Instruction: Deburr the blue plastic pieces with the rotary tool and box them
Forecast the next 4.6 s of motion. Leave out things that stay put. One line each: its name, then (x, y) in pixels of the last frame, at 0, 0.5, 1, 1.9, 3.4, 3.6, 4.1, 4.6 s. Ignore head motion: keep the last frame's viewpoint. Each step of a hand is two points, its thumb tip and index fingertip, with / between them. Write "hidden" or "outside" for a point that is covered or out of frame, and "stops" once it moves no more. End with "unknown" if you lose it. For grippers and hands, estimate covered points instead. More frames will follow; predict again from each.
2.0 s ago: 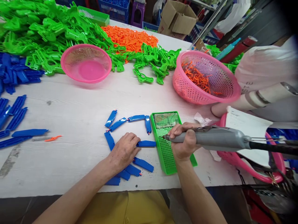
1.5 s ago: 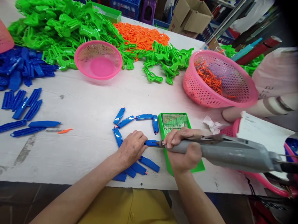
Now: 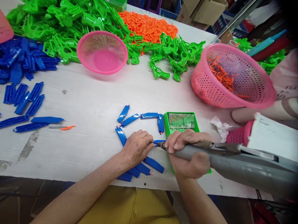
grey electric rotary tool: (235, 166) (240, 170) (240, 170) (229, 160) (246, 142) (247, 143) (278, 156) (235, 147)
blue plastic piece: (157, 142) (157, 143) (158, 143) (155, 144) (152, 156) stops
blue plastic piece: (122, 136) (122, 136) (122, 136) (122, 136) (147, 137) (155, 137) stops
left hand: (153, 143)/(151, 145) (151, 143)/(151, 146) (154, 144)/(152, 145) (151, 146)/(150, 144) (142, 136)/(148, 136) (151, 138)/(157, 136) (150, 139)/(151, 136) (150, 139)/(150, 137)
right hand: (200, 153)/(191, 144) (200, 154)/(191, 146) (200, 154)/(192, 147) (191, 146)/(185, 141) (218, 131)/(212, 130) (216, 130)/(210, 131) (241, 139)/(226, 136) (199, 134)/(194, 132)

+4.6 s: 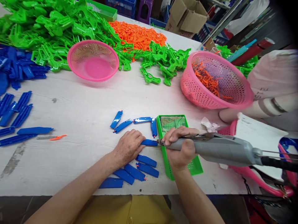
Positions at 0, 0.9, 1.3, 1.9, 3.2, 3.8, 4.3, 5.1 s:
grey electric rotary tool: (217, 149) (248, 154) (227, 142) (230, 145) (202, 147) (224, 140) (220, 140) (217, 150)
blue plastic piece: (149, 142) (150, 146) (150, 145) (151, 146) (149, 147) (149, 155) stops
blue plastic piece: (142, 119) (142, 119) (142, 119) (142, 119) (142, 119) (145, 121) (146, 140) (148, 143)
left hand: (144, 144)/(145, 141) (144, 145)/(146, 142) (143, 146)/(146, 140) (144, 146)/(145, 143) (144, 148)/(143, 145) (138, 124)/(143, 121) (139, 140)/(146, 138) (143, 143)/(146, 141)
right hand: (186, 138)/(182, 136) (218, 140)/(208, 137) (201, 132)/(198, 133) (204, 134)/(199, 135) (177, 139)/(174, 139) (201, 130)/(198, 131) (196, 129)/(194, 131) (187, 138)/(184, 136)

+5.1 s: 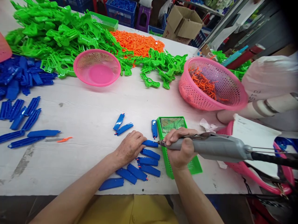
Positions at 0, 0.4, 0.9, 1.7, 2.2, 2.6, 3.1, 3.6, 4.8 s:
grey electric rotary tool: (212, 147) (206, 146) (240, 153) (217, 138) (238, 150) (204, 146) (192, 143) (227, 154) (220, 141)
blue plastic piece: (149, 144) (150, 144) (151, 144) (152, 145) (152, 144) (152, 145) (151, 145) (149, 152) (148, 153)
blue plastic piece: (154, 129) (154, 129) (154, 129) (154, 129) (154, 129) (154, 129) (154, 129) (154, 129) (148, 138)
left hand: (144, 144)/(147, 142) (145, 144)/(147, 142) (145, 145)/(148, 142) (145, 144)/(146, 142) (145, 145)/(146, 143) (146, 146)/(146, 144) (146, 146)/(146, 144) (140, 150)/(142, 149) (143, 141)/(147, 136)
right hand: (185, 137)/(182, 136) (179, 136)/(177, 137) (208, 138)/(202, 136) (196, 129)/(192, 133) (209, 136)/(202, 135) (177, 137)/(174, 136) (167, 135)/(167, 136) (198, 139)/(192, 137) (198, 131)/(195, 134)

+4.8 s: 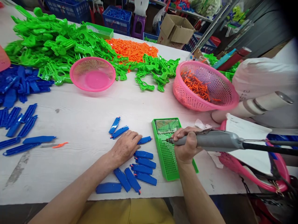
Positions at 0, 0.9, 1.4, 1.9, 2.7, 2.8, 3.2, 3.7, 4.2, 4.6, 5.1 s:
grey electric rotary tool: (210, 140) (197, 144) (193, 144) (195, 147) (192, 148) (192, 148) (192, 146) (188, 142) (217, 143) (214, 143) (213, 144)
right hand: (189, 131)/(187, 134) (174, 136)/(172, 136) (169, 137)/(168, 136) (171, 139)/(170, 137) (169, 139)/(168, 138) (169, 139)/(168, 138) (170, 138)/(169, 137) (169, 138)/(168, 137) (194, 135)/(191, 134) stops

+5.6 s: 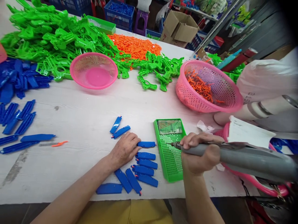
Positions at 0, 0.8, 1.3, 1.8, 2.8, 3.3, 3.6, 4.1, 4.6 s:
grey electric rotary tool: (237, 158) (190, 151) (205, 154) (222, 144) (216, 143) (217, 145) (202, 139) (194, 139) (230, 147)
blue plastic piece: (146, 144) (144, 145) (144, 150) stops
blue plastic piece: (121, 132) (121, 132) (121, 132) (131, 132) (145, 138) (146, 140) (146, 140) (147, 141) (145, 143)
left hand: (140, 145)/(141, 143) (141, 147)/(140, 146) (137, 150)/(138, 149) (129, 134)/(134, 131) (141, 140)/(143, 137) (142, 142)/(144, 139) (142, 142)/(143, 140) (142, 142)/(143, 140) (138, 141)/(141, 136)
right hand: (209, 144)/(202, 141) (165, 143)/(164, 142) (179, 146)/(175, 143) (201, 133)/(198, 134) (194, 133)/(192, 136) (190, 135)/(186, 134) (176, 132)/(174, 131) (169, 131)/(169, 133) (202, 134)/(197, 133)

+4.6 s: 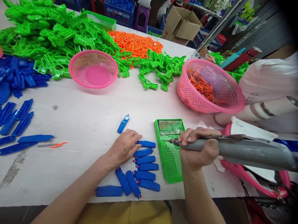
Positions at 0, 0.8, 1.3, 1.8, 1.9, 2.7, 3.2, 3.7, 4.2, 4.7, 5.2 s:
grey electric rotary tool: (235, 151) (220, 144) (229, 150) (199, 148) (194, 146) (180, 142) (231, 146) (213, 144) stops
blue plastic piece: (123, 124) (138, 130) (137, 131) (137, 131) (137, 131) (137, 131) (137, 131) (145, 139) stops
left hand: (139, 141)/(142, 137) (137, 132)/(140, 127) (140, 145)/(142, 139) (140, 146)/(141, 143) (140, 146)/(141, 143) (140, 147)/(139, 145) (132, 134)/(134, 131) (140, 136)/(141, 137) (137, 140)/(141, 137) stops
right hand: (206, 137)/(200, 136) (196, 134)/(194, 133) (202, 137)/(198, 136) (171, 140)/(168, 138) (169, 139)/(166, 136) (156, 135)/(157, 137) (206, 136)/(201, 135) (192, 134)/(190, 135) stops

